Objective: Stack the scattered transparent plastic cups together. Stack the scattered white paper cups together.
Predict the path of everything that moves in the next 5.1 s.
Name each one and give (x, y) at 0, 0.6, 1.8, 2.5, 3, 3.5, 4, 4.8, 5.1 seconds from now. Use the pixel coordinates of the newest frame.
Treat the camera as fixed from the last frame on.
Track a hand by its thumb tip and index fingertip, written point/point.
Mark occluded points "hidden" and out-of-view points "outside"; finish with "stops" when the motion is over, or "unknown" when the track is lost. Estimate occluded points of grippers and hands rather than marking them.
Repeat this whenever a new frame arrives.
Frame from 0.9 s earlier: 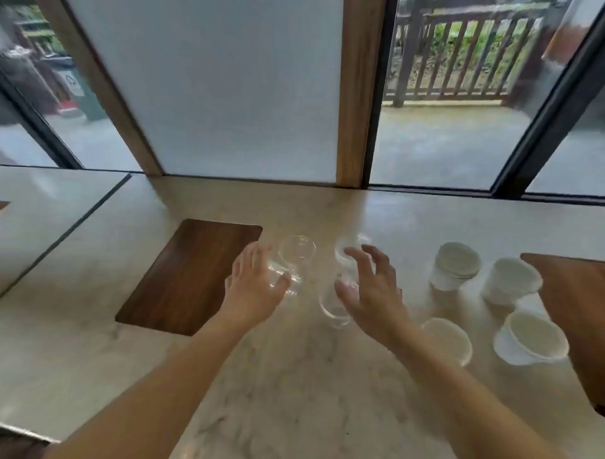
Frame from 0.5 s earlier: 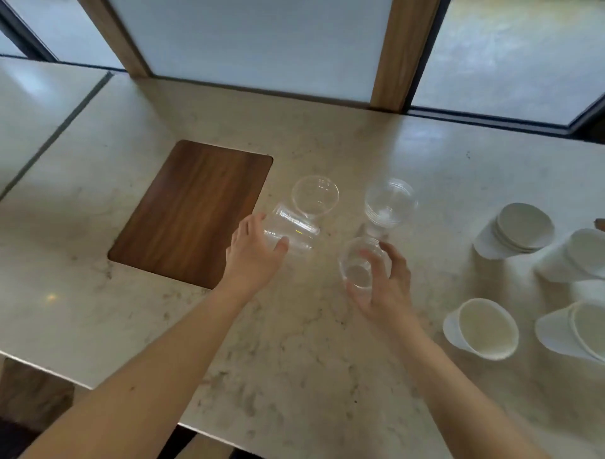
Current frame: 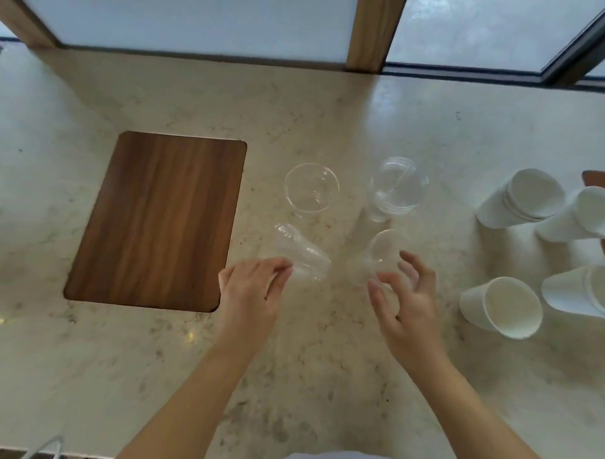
transparent plastic cup: (301, 252) (337, 296) hidden hidden hidden hidden hidden hidden hidden
transparent plastic cup: (389, 257) (362, 277) (343, 274) (303, 268) (356, 283) stops
transparent plastic cup: (396, 188) (396, 188) (396, 188) (388, 238) hidden hidden hidden hidden hidden
white paper cup: (503, 307) (503, 307) (503, 307) (503, 307) (503, 307) (503, 307) (536, 297) outside outside
white paper cup: (577, 291) (577, 291) (577, 291) (577, 291) (577, 291) (577, 291) (573, 289) outside outside
left hand: (286, 269)/(286, 265) (331, 312)/(319, 283) (367, 309)/(327, 240) (344, 296)/(283, 233) (388, 321)/(353, 245) (419, 314)/(362, 246) (599, 318)/(549, 254) outside outside
right hand: (370, 286)/(367, 284) (345, 313)/(353, 305) (394, 286)/(417, 242) (363, 262)/(402, 204) (337, 318)/(389, 247) (597, 353)/outside (580, 313)/outside outside outside

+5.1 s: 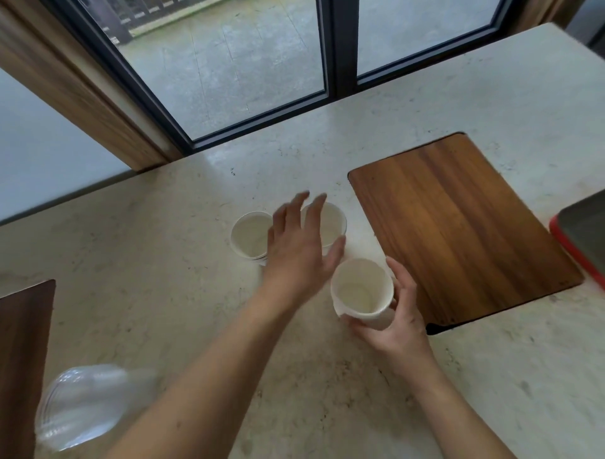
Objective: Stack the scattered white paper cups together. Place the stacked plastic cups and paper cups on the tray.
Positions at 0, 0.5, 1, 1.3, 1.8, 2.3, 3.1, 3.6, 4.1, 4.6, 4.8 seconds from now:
transparent plastic cup: (88, 405) (88, 405) (88, 405) (88, 405) (88, 405) (88, 405) (182, 385) outside outside outside outside
white paper cup: (362, 288) (357, 227) (323, 236) (325, 243) (272, 286) (278, 285) (386, 386) outside outside outside outside
white paper cup: (367, 310) (341, 241) hidden hidden hidden hidden hidden hidden hidden hidden hidden
white paper cup: (328, 223) (331, 253) hidden hidden hidden hidden hidden hidden hidden hidden hidden
white paper cup: (252, 237) (252, 237) (262, 238) (270, 261) (263, 319) (265, 314) (342, 405) outside outside outside outside
left hand: (344, 235)/(320, 195) (349, 273)/(316, 220) (282, 256)/(244, 215) (290, 286)/(252, 237) (287, 333)/(244, 286) (172, 434)/(138, 435) (236, 397)/(204, 373) outside/(472, 420) outside outside outside
right hand: (343, 323)/(389, 260) (337, 258)/(353, 230) (303, 270)/(332, 256) (303, 275)/(331, 264) (249, 339)/(277, 309) (243, 338)/(279, 290) (315, 424)/(383, 383) outside outside outside outside

